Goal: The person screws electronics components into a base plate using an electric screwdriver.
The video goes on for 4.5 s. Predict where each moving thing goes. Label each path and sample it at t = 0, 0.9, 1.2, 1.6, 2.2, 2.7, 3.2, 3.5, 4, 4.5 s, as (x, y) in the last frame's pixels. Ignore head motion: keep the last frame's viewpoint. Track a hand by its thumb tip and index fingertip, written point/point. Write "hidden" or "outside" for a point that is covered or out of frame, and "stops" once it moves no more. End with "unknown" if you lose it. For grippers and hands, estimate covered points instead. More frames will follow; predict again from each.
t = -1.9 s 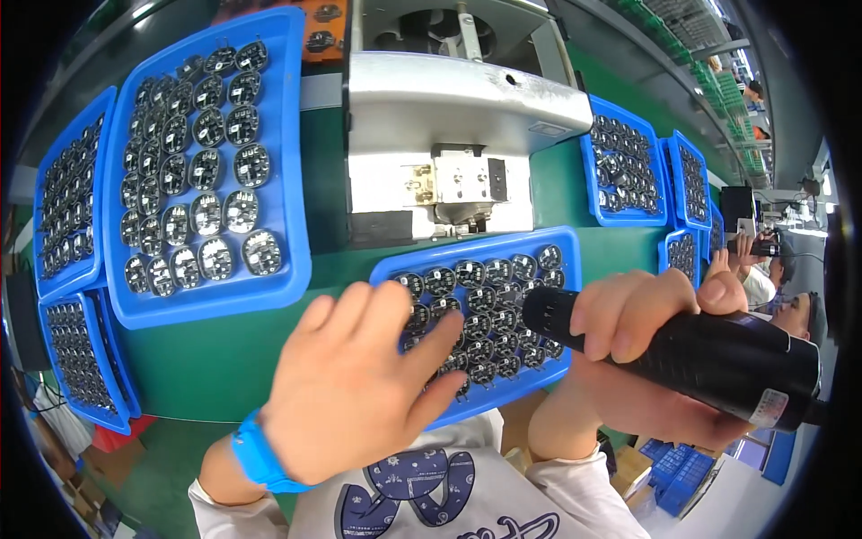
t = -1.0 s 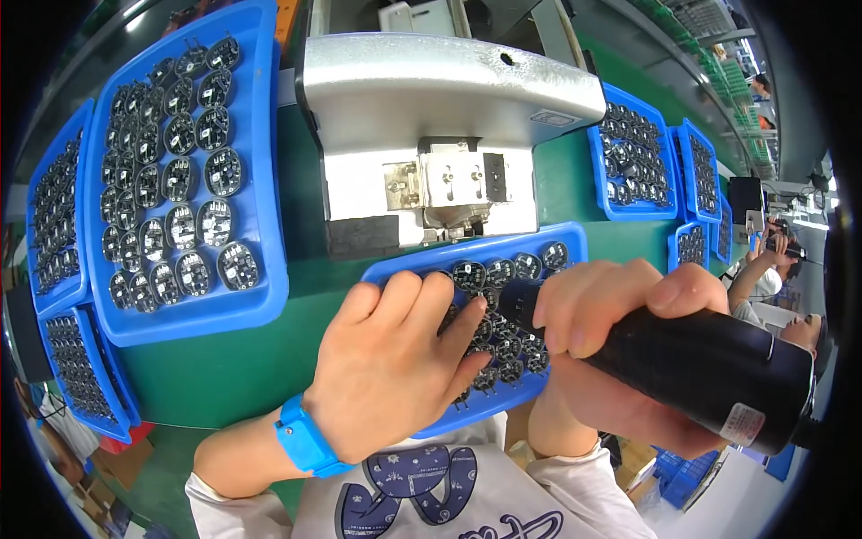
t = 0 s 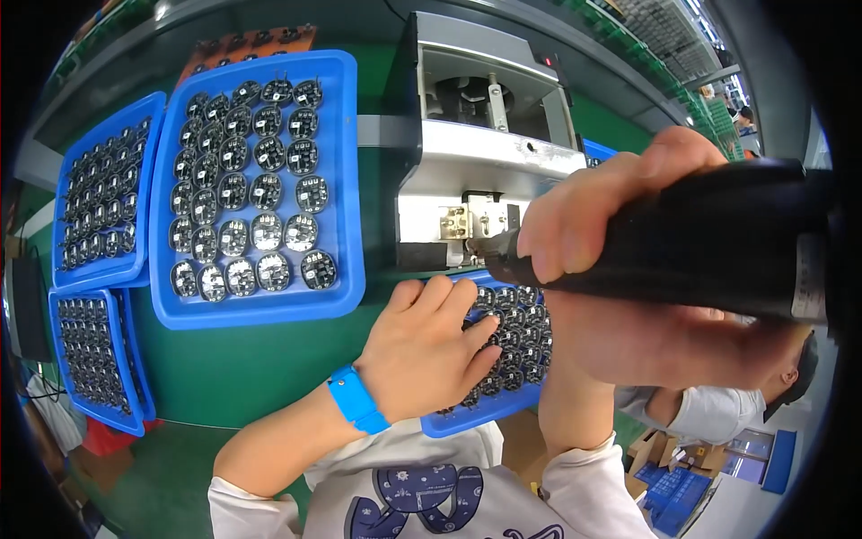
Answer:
black electric screwdriver: (667, 245) (629, 354) (627, 352) (619, 362) (679, 369) (680, 266) (669, 334) (655, 326) (648, 327) (701, 342)
left hand: (487, 355)/(486, 325) (462, 362)/(486, 325) (462, 362)/(494, 324) (463, 358)/(496, 324) (459, 356)/(492, 329) (461, 354)/(494, 327) (488, 360)/(511, 328) (494, 357)/(504, 323) stops

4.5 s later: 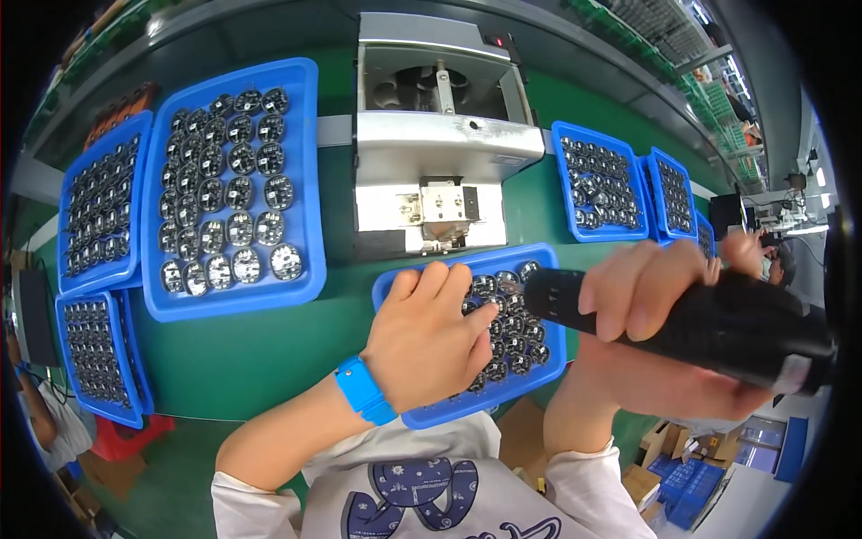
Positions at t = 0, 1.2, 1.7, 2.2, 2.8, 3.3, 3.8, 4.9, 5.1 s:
black electric screwdriver: (680, 318) (637, 340) (618, 329) (610, 356) (647, 231) (687, 304) (652, 297) (653, 304) (693, 305)
left hand: (477, 341)/(485, 311) (465, 346)/(487, 312) (464, 348)/(486, 313) (464, 345)/(491, 311) (468, 345)/(484, 316) (469, 344)/(495, 313) (497, 345)/(515, 311) (500, 343)/(515, 310) (498, 345)/(507, 310)
right hand: (765, 397)/(728, 211) (703, 407)/(656, 276) (688, 408)/(631, 266) (625, 387)/(595, 303) (791, 389)/(637, 80) (765, 374)/(714, 221) (718, 354)/(648, 240) (726, 366)/(663, 254) (786, 396)/(749, 191)

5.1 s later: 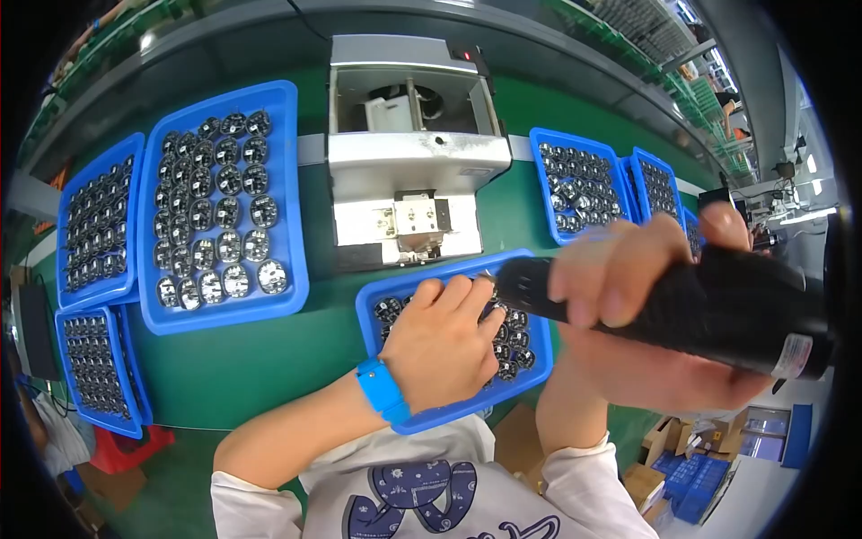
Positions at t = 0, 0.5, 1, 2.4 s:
black electric screwdriver: (667, 305) (616, 249) (671, 327) (613, 341)
right hand: (774, 390)/(719, 185) (762, 350)/(571, 136) (743, 374)/(696, 268) (625, 380)/(601, 317)

